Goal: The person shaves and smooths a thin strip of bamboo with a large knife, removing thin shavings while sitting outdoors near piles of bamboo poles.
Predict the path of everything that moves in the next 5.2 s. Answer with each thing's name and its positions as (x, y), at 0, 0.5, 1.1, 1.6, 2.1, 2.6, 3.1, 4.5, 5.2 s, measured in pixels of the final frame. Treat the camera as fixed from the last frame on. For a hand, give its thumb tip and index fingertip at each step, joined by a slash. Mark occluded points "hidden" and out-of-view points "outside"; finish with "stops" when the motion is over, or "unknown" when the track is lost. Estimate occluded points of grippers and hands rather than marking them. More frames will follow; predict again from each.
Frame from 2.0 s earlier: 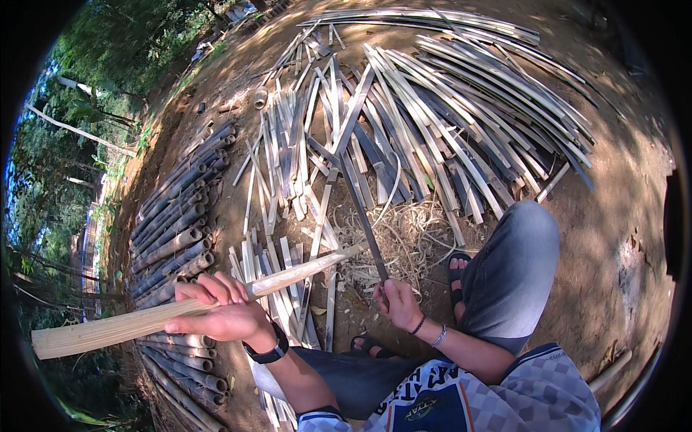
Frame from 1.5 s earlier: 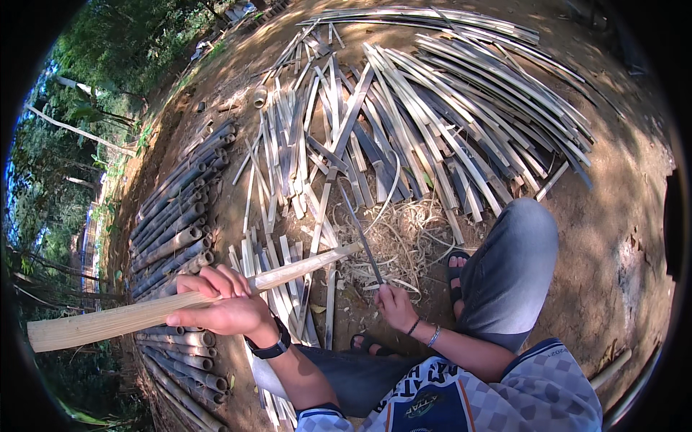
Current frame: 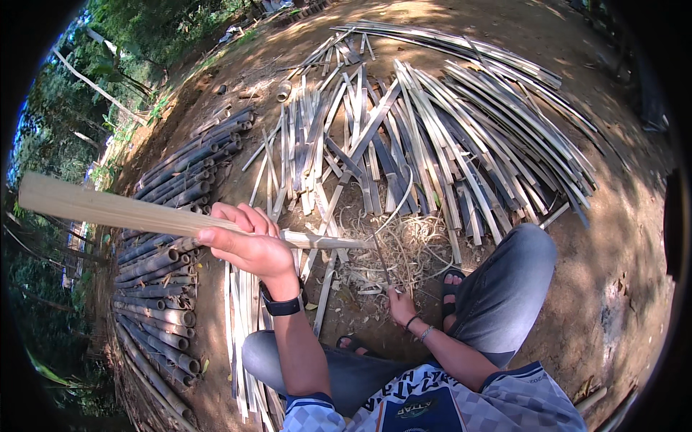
long pale bamboo strip: (195, 224) (206, 229) (236, 282) (226, 327) (232, 327) (234, 319) (229, 319) (218, 346) (221, 346)
large dark-bladed knife: (382, 259) (386, 261) (378, 258) (336, 253) (344, 275) (345, 278) (366, 279) (312, 308) (303, 310)
left hand: (192, 233)/(241, 228) (178, 235)/(228, 228) (157, 301)/(190, 287) (154, 365)/(177, 349) (163, 363)/(186, 349) (156, 353)/(179, 340) (152, 354)/(175, 340) (144, 385)/(165, 367) (144, 383)/(166, 370)
right hand: (392, 282)/(388, 301) (388, 289)/(386, 307) (386, 282)/(381, 302) (362, 296)/(365, 312) (363, 305)/(373, 318) (366, 302)/(378, 312) (374, 298)/(381, 308) (338, 333)/(344, 343) (329, 331)/(341, 343)

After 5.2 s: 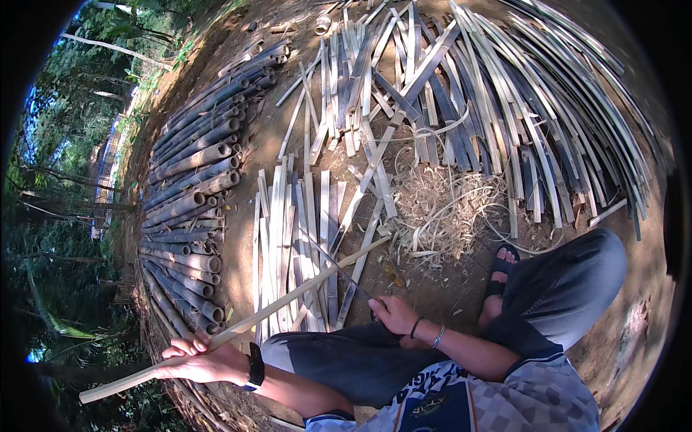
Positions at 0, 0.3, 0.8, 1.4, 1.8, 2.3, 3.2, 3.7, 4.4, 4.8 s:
long pale bamboo strip: (244, 325) (248, 334) (253, 333) (259, 335) (256, 333) (262, 335) (274, 339) (271, 334) (269, 335) (263, 337)
large dark-bladed knife: (342, 271) (341, 279) (368, 261) (349, 265) (341, 267) (365, 260) (378, 256) (355, 259) (314, 284) (302, 292)
left hand: (157, 376)/(181, 358) (162, 389)/(191, 370) (167, 395)/(195, 372) (169, 405)/(198, 378) (165, 397)/(194, 374) (170, 405)/(198, 380) (178, 422)/(209, 395) (174, 413)/(205, 389) (174, 415)/(205, 389) (169, 410)/(206, 388)
right hand: (370, 299)/(381, 313) (373, 301)/(381, 317) (384, 284)/(387, 303) (377, 295)/(382, 315) (377, 295)/(384, 313) (385, 286)/(388, 306) (395, 284)/(396, 309) (382, 295)/(390, 317) (367, 318)/(371, 329) (357, 332)/(367, 339)

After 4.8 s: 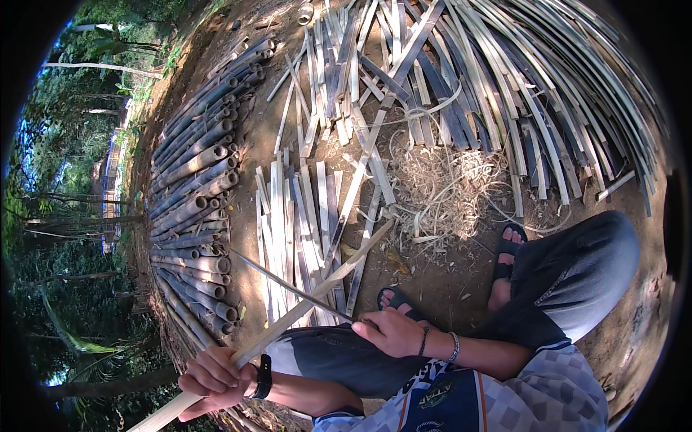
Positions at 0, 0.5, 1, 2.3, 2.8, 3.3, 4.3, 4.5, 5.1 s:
long pale bamboo strip: (259, 341) (264, 338) (269, 334) (268, 332) (267, 331) (269, 332) (267, 333) (266, 333) (263, 328)
large dark-bladed knife: (298, 292) (323, 269) (343, 261) (310, 277) (329, 261) (369, 244) (371, 245) (295, 297) (351, 259)
right hand: (355, 328)/(368, 334) (371, 304)/(380, 313) (378, 290)/(387, 309) (368, 306)/(380, 313) (373, 297)/(383, 308) (381, 282)/(389, 299) (386, 278)/(392, 300) (350, 329)/(365, 335) (379, 289)/(383, 303)

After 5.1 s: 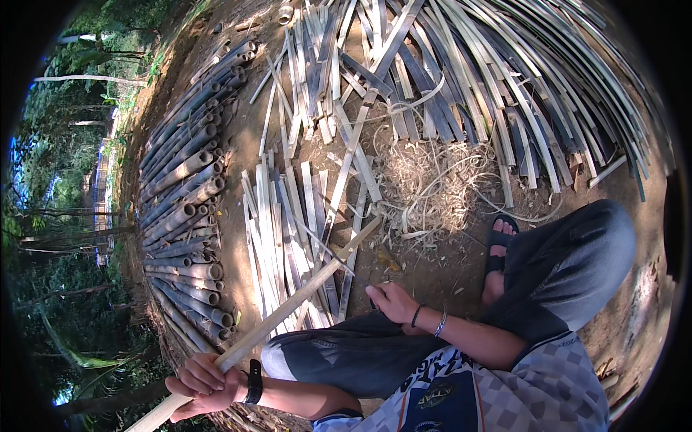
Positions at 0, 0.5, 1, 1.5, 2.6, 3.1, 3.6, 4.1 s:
large dark-bladed knife: (339, 260) (360, 246) (335, 261) (362, 243) (355, 248) (381, 246) (359, 245) (367, 241)
left hand: (168, 417)/(194, 395) (164, 411)/(187, 385) stops
right hand: (370, 289)/(375, 302) (377, 276)/(382, 298) (371, 283)/(377, 298) (378, 273)/(388, 290) (383, 275)/(390, 285) (398, 266)/(403, 286) (381, 275)/(391, 292) (383, 268)/(389, 281)

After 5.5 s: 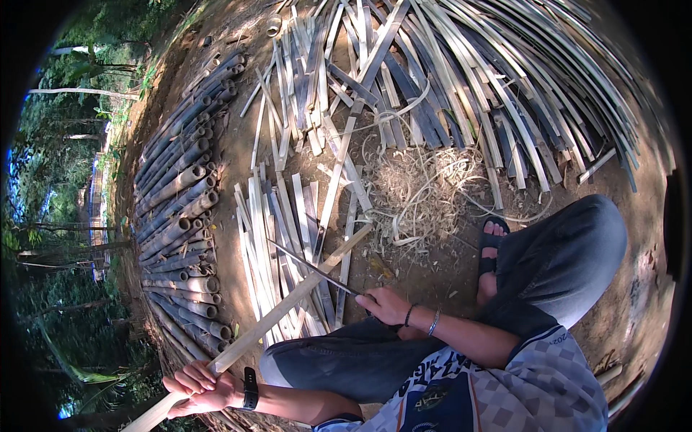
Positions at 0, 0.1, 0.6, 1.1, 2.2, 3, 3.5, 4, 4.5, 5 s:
large dark-bladed knife: (318, 271) (350, 251) (367, 248) (371, 245) (345, 258) (355, 258) (372, 255) (379, 253) (329, 272) (348, 255)
left hand: (168, 416)/(187, 391) (168, 415)/(187, 391) (171, 425)/(190, 399) (169, 416)/(188, 391) (167, 412)/(186, 390) (162, 404)/(182, 382) (162, 405)/(182, 383) (160, 402)/(180, 381) (165, 407)/(184, 385) (167, 416)/(187, 391)
right hand: (361, 294)/(372, 304) (368, 283)/(375, 300) (380, 272)/(389, 293) (383, 269)/(389, 290) (374, 287)/(383, 298) (381, 285)/(387, 292) (385, 278)/(393, 292) (389, 272)/(395, 291) (360, 298)/(373, 310) (368, 280)/(373, 298)

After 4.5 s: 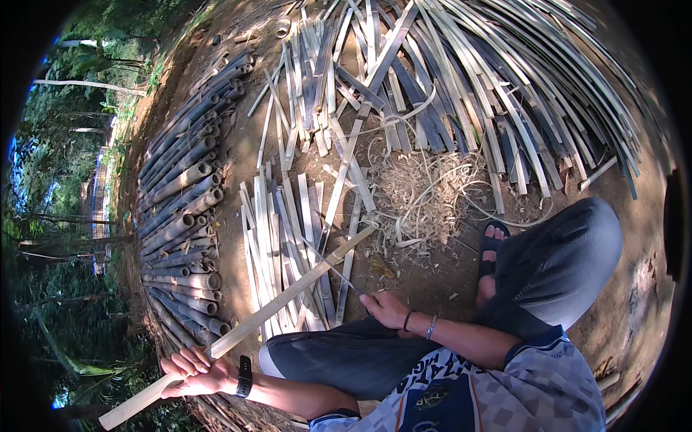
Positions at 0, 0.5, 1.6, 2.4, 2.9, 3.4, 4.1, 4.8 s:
long pale bamboo strip: (241, 332) (243, 333) (256, 337) (272, 334) (271, 331) (267, 327) (260, 327) (256, 323)
large dark-bladed knife: (333, 269) (353, 252) (352, 250) (326, 255) (357, 249) (347, 247) (371, 244) (376, 252)
left hand: (161, 395)/(183, 374) (163, 404)/(186, 379) (171, 421)/(196, 393) outside/(206, 405) (179, 429)/(203, 401) (175, 423)/(198, 395) (165, 413)/(191, 388) (160, 404)/(186, 381)
right hand: (363, 295)/(375, 308) (371, 278)/(376, 297) (368, 276)/(377, 296) (361, 282)/(371, 300) (370, 273)/(380, 294) (371, 277)/(379, 296) (383, 274)/(391, 287) (389, 275)/(395, 291)

